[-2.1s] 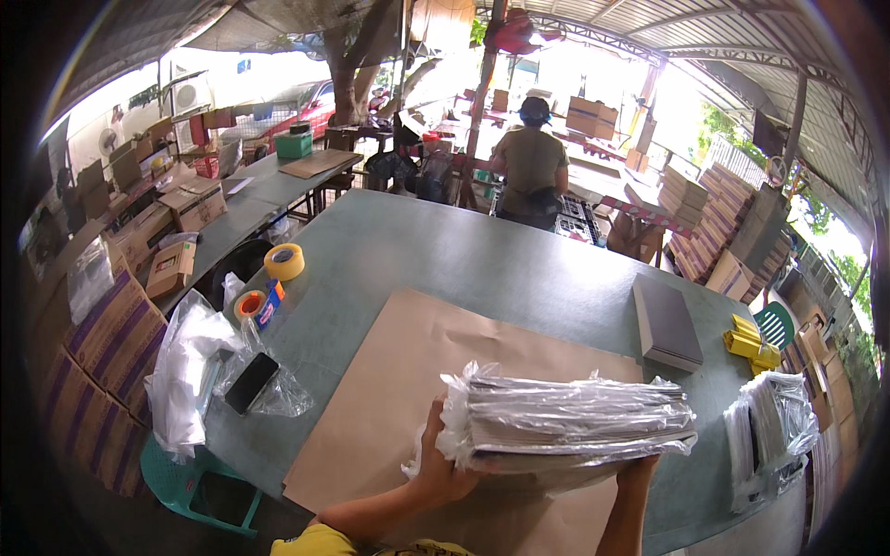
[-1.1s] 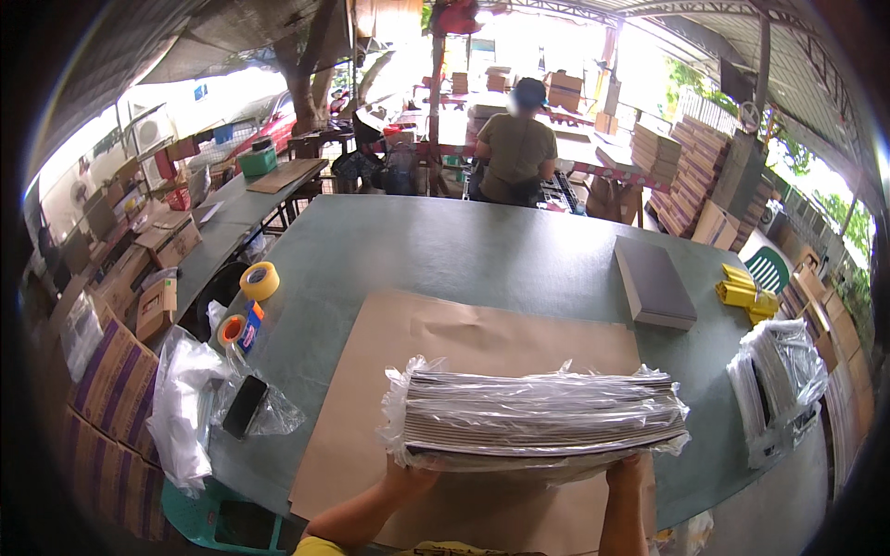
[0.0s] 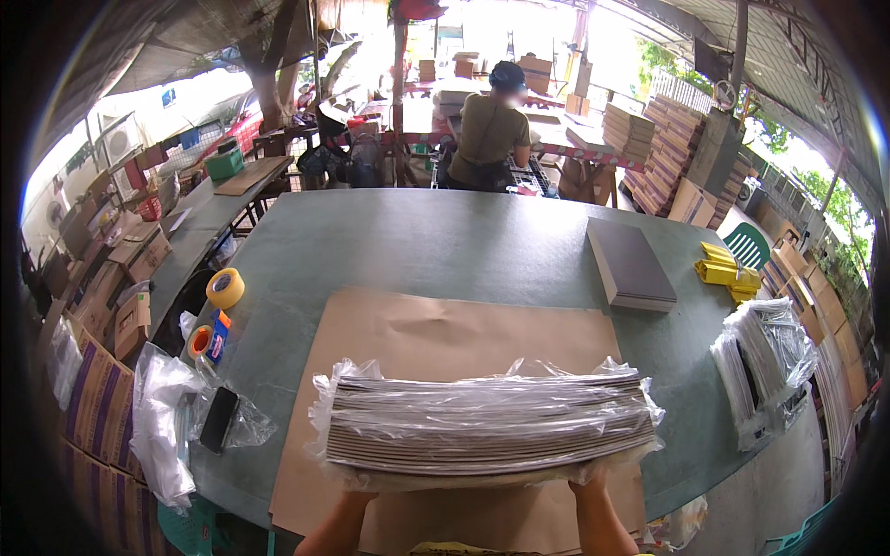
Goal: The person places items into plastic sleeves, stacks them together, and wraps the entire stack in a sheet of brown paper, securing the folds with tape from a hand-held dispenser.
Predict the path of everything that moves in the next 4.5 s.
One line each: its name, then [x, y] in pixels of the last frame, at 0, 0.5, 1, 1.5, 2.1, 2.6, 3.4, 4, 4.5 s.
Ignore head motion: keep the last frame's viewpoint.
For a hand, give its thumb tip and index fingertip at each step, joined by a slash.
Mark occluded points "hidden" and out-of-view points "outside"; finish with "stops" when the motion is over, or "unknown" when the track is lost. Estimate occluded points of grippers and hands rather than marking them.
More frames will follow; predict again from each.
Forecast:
stack of dark boards in plastic sleeves: [487, 425] [494, 438] [499, 419] [496, 427] [477, 377] [464, 431] [466, 427] [469, 425] [470, 418]
left hand: [374, 445]/[373, 434] [379, 455]/[383, 448] [382, 455]/[389, 452] [379, 443]/[390, 445] [388, 364]/[395, 378] [416, 388]/[399, 405] [364, 512]/[358, 487] [394, 510]/[386, 491] [391, 501]/[388, 483]
right hand: [572, 449]/[567, 432] [588, 440]/[583, 422] [568, 442]/[570, 421] [550, 449]/[560, 423] [530, 393]/[540, 379] [510, 415]/[516, 428] [532, 524]/[543, 494] [527, 514]/[534, 505] [527, 506]/[532, 496]

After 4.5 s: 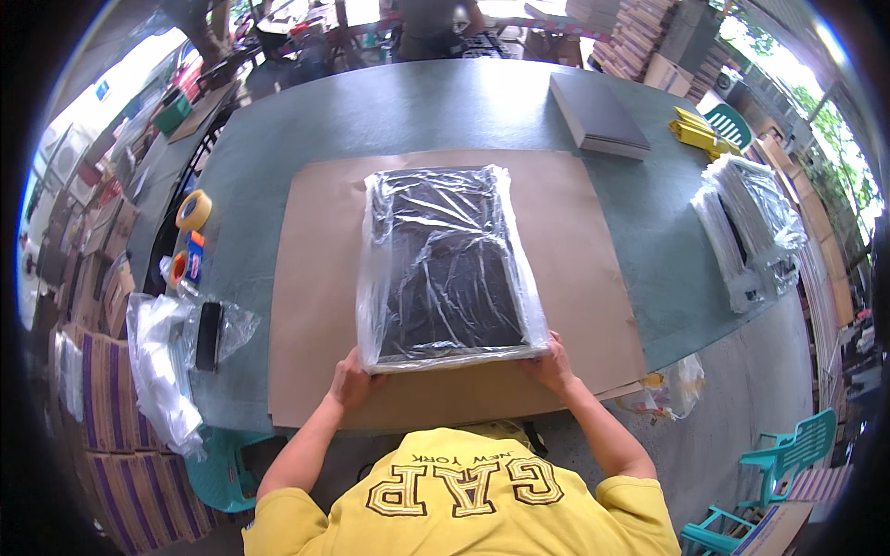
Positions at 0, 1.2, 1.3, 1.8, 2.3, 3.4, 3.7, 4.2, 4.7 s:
stack of dark boards in plastic sleeves: [446, 267] [394, 257] stops
sheet of brown wrapping paper: [449, 282] [449, 282] [449, 282] [443, 284] [447, 279] [477, 275] [477, 273] [475, 273] [476, 280]
left hand: [383, 373]/[376, 353] [385, 374]/[372, 359] [384, 376]/[372, 360] [386, 377]/[373, 361] [351, 269]/[344, 263] [422, 252]/[368, 230] stops
right hand: [521, 358]/[524, 345] [593, 285]/[618, 269] [592, 285]/[618, 269] [609, 276]/[615, 272] [585, 224]/[594, 238] [404, 293]/[424, 299] [464, 185]/[470, 187] [518, 292]/[521, 312] [514, 274]/[518, 301]

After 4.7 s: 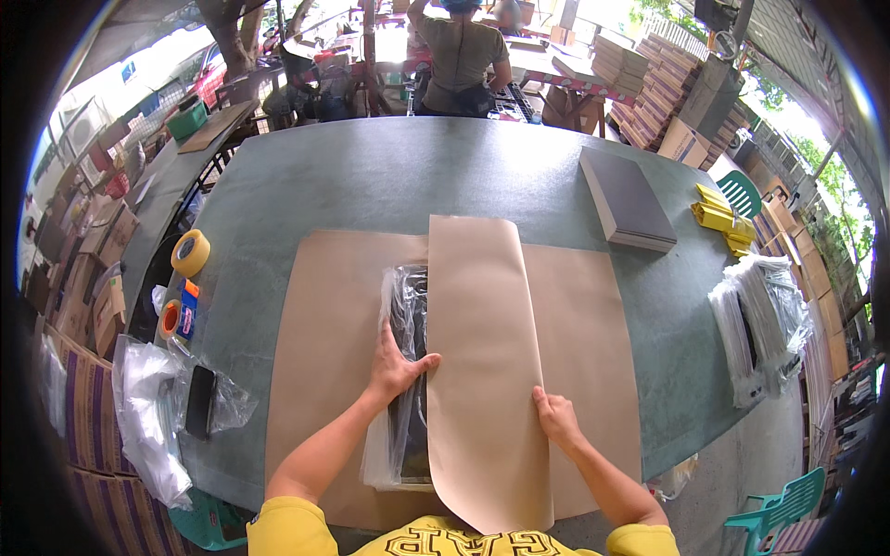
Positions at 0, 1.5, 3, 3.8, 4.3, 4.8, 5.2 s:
sheet of brown wrapping paper: [485, 368] [485, 362] [471, 364] [449, 367] [456, 364] stops
left hand: [438, 360]/[380, 320] [435, 364]/[377, 325] [278, 367]/[257, 357] [273, 354]/[264, 360] [454, 339]/[439, 349] [476, 367]/[462, 373] [478, 363]/[463, 369]
right hand: [534, 387]/[533, 409] [531, 387]/[529, 401] [459, 351]/[491, 314] [456, 351]/[487, 314] [459, 343]/[483, 308] [489, 335]/[493, 311] [502, 374]/[497, 345]

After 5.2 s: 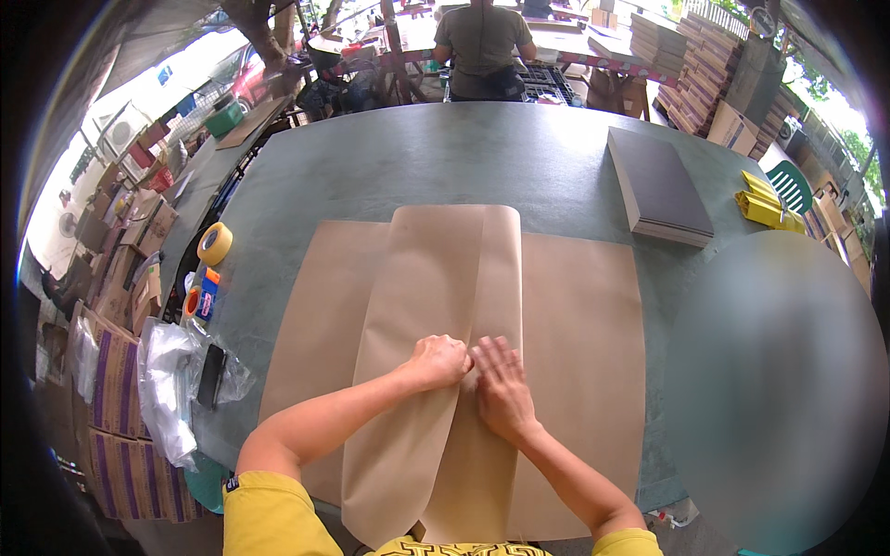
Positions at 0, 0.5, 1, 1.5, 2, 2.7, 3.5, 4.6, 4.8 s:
sheet of brown wrapping paper: [442, 361] [444, 366] [507, 374] [468, 354] [462, 361] [439, 364] stops
blue and orange tape dispenser: [200, 299] [200, 299] [200, 299] [206, 293] [250, 279] [455, 279] [482, 274] [471, 336] [462, 377]
left hand: [465, 361]/[450, 366] [459, 377]/[457, 374] [220, 257]/[221, 252] [227, 293]/[210, 279] [259, 281]/[267, 264] [463, 290]/[442, 265] [490, 292]/[471, 266] [490, 303]/[464, 297] [483, 359]/[456, 342]
right hand: [486, 377]/[481, 345] [492, 370]/[473, 344] [524, 351]/[515, 337] [510, 372]/[492, 356] [492, 373]/[484, 356] [459, 383]/[462, 357] [489, 184]/[492, 185] [451, 287]/[433, 267] [437, 298]/[429, 265]

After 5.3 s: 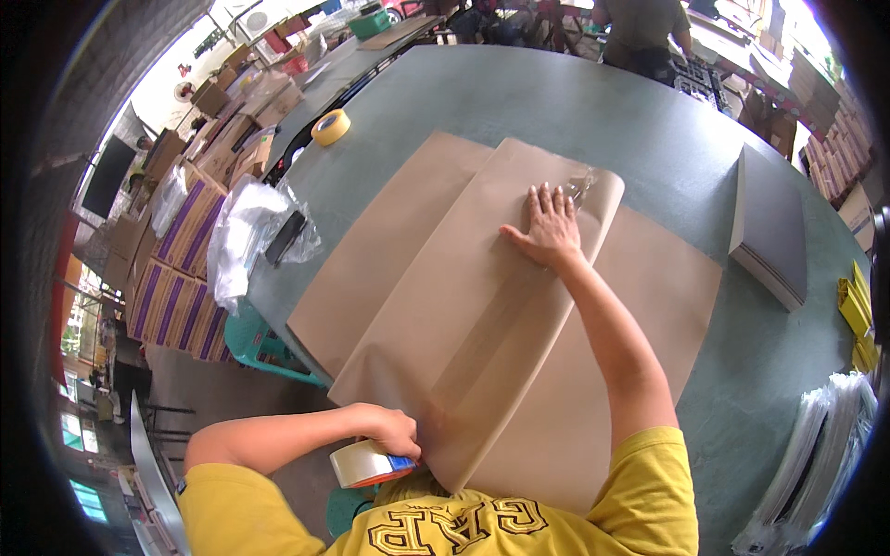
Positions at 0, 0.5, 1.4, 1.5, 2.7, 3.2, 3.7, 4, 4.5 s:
sheet of brown wrapping paper: [489, 299] [489, 299] [489, 299] [489, 299] [489, 299] [489, 299] [496, 299] [518, 286] [509, 283]
blue and orange tape dispenser: [374, 461] [367, 439] [356, 458] [332, 482] [249, 397] [335, 283] [335, 292] stops
left hand: [411, 464]/[397, 457] [402, 458]/[391, 449] [370, 467]/[381, 445] [345, 470]/[358, 447] [283, 391]/[271, 382] [370, 298]/[367, 270] [426, 283]/[424, 289] [456, 274]/[441, 264] [376, 347]/[374, 335]
right hand: [503, 227]/[536, 186] [501, 226]/[533, 187] [407, 389]/[436, 344] [410, 385]/[436, 341] [414, 364]/[446, 321] [426, 444]/[435, 407] [527, 360]/[533, 355] [545, 340]/[555, 336] [484, 307]/[509, 269]

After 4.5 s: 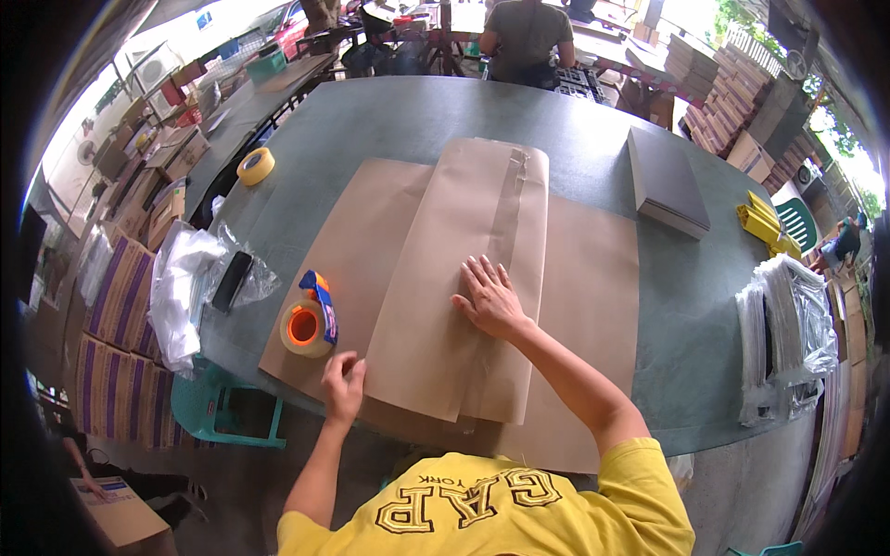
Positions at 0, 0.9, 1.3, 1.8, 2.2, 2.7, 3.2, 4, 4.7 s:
left hand: [362, 365]/[354, 357] [353, 391]/[345, 392] [351, 393]/[343, 394] [351, 395]/[340, 395] [464, 452]/[442, 427] [461, 392]/[457, 380] [442, 364]/[446, 362] [443, 285]/[442, 279] [457, 274]/[457, 269]

